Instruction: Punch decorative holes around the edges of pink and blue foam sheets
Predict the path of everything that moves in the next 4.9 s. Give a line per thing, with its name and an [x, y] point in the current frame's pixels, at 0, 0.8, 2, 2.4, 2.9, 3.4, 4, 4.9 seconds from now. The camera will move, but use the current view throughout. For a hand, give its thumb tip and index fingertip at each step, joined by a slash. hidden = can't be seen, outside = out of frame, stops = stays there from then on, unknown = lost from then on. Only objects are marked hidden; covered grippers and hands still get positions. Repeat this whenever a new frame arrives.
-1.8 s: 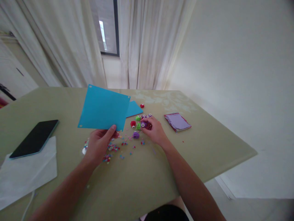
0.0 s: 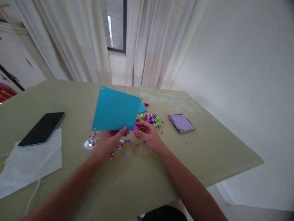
purple mini hole punch: [136, 128] [135, 130] [135, 131] [136, 130] [136, 130] [136, 130] [145, 125] hidden
left hand: [129, 127]/[126, 129] [133, 129]/[129, 130] [132, 128]/[130, 129] [132, 128]/[130, 128] [132, 128]/[130, 128] [132, 128]/[131, 127] [127, 126]/[125, 131] [128, 128]/[128, 138]
right hand: [132, 131]/[134, 126] [132, 130]/[133, 132] [132, 131]/[134, 131] [133, 129]/[134, 130] [133, 129]/[135, 130] [133, 129]/[136, 130] [139, 126]/[141, 123] [133, 132]/[136, 133]

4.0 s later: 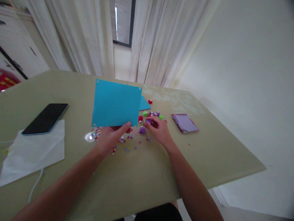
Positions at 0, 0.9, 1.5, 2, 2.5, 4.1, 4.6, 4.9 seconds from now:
blue square sheet with punched corners: [117, 104] [125, 108] [130, 110] [113, 100] [108, 102] hidden [118, 104] [120, 108]
purple mini hole punch: [142, 130] [142, 130] [142, 130] [143, 128] [143, 124] [126, 133] stops
purple mini hole punch: [149, 122] hidden hidden hidden hidden [139, 117] [136, 119] [139, 118]
left hand: [131, 123]/[128, 127] [132, 125]/[131, 134] [128, 118]/[126, 118] [108, 108]/[109, 109] [113, 111]/[111, 110] unknown
right hand: [143, 123]/[145, 120] [137, 128]/[139, 130] [143, 121]/[145, 126] [139, 131]/[140, 125] [142, 126]/[143, 121] [136, 122]/[136, 114] [137, 117]/[136, 115] [140, 116]/[138, 113]

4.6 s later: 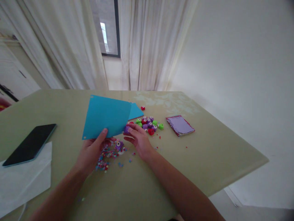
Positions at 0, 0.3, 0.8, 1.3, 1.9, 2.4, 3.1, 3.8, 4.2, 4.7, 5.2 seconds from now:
blue square sheet with punched corners: [107, 117] [109, 121] [116, 121] [102, 114] [110, 115] [109, 114] [110, 115] [113, 119] [108, 115] [112, 116] [111, 116]
purple mini hole punch: [128, 130] [130, 128] [136, 123] [133, 125] [124, 135] [122, 135] [122, 137] [121, 137] [121, 136] [119, 138] [118, 139]
left hand: [108, 128]/[107, 131] [115, 132]/[110, 139] [113, 131]/[111, 132] [110, 129]/[104, 127] [115, 131]/[111, 134] [115, 131]/[111, 134] [116, 131]/[111, 134] [117, 132]/[113, 135] [118, 133]/[115, 134] [120, 133]/[117, 135] [120, 134]/[117, 135]
right hand: [128, 128]/[127, 125] [130, 126]/[129, 123] [138, 121]/[136, 118] [136, 123]/[134, 121] [121, 135]/[122, 135] [120, 136]/[121, 135] [118, 140]/[118, 135] [120, 136]/[122, 135] [121, 134]/[123, 133] [119, 138]/[119, 138] [118, 137]/[122, 141]

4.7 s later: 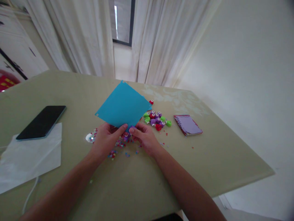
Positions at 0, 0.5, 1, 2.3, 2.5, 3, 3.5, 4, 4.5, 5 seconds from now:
blue square sheet with punched corners: [123, 106] [123, 106] [123, 105] [123, 106] [123, 106] [119, 104] [115, 101] stops
red mini hole punch: [140, 117] [140, 117] [140, 117] [140, 117] [140, 117] [140, 117] [140, 117] [140, 117] [140, 121] [136, 122]
left hand: [131, 125]/[126, 126] [130, 125]/[126, 126] [130, 125]/[126, 126] [130, 125]/[125, 127] [130, 125]/[126, 127] [128, 123]/[123, 127] [122, 119]/[118, 124] stops
right hand: [129, 129]/[128, 129] [129, 129]/[130, 132] [128, 128]/[131, 133] [129, 127]/[131, 132] [128, 128]/[131, 132] [134, 124]/[136, 124] [132, 131]/[134, 127] [138, 124]/[136, 116] [137, 121]/[138, 118] [133, 127]/[135, 119]

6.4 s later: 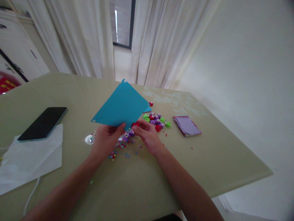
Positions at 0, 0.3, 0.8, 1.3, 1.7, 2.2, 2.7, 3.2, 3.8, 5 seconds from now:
blue square sheet with punched corners: [121, 106] [129, 113] [125, 109] [126, 110] [116, 105] [113, 103] [114, 102] [118, 104] [126, 108] [129, 109]
red mini hole punch: [135, 126] [135, 126] [134, 127] [133, 128] [136, 124] [141, 129] [131, 136] stops
green mini hole punch: hidden hidden hidden hidden [147, 117] [147, 117] [147, 121] [147, 124] [136, 127] [134, 128]
right hand: [132, 127]/[134, 123] [133, 126]/[134, 125] [131, 126]/[135, 131] [130, 127]/[134, 130] [136, 122]/[134, 123] [139, 133]/[136, 125] [141, 127]/[139, 120] [146, 126]/[146, 121] [133, 130]/[133, 128] [130, 128]/[135, 131]

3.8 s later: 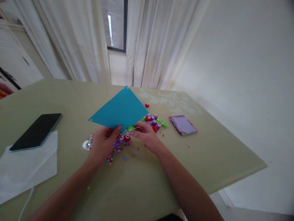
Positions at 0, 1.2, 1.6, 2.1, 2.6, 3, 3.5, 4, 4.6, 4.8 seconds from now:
blue square sheet with punched corners: [121, 110] [124, 111] [113, 107] [111, 107] [111, 107] [111, 107] [117, 109] [122, 111] [119, 110] [119, 109]
green mini hole punch: [143, 119] [143, 119] [143, 119] [143, 119] [140, 124] [134, 126] [131, 126] stops
left hand: [123, 127]/[120, 133] [126, 129]/[124, 134] [121, 125]/[118, 130] [119, 124]/[116, 132] [118, 124]/[114, 132] [120, 125]/[116, 130] [121, 126]/[119, 132] [125, 129]/[122, 134] stops
right hand: [128, 132]/[129, 130] [126, 130]/[132, 133] [130, 126]/[131, 123] [139, 123]/[139, 117] [141, 127]/[140, 122] [131, 127]/[132, 123] [133, 123]/[133, 127] [134, 122]/[134, 127] [130, 126]/[132, 128] [131, 126]/[131, 128]

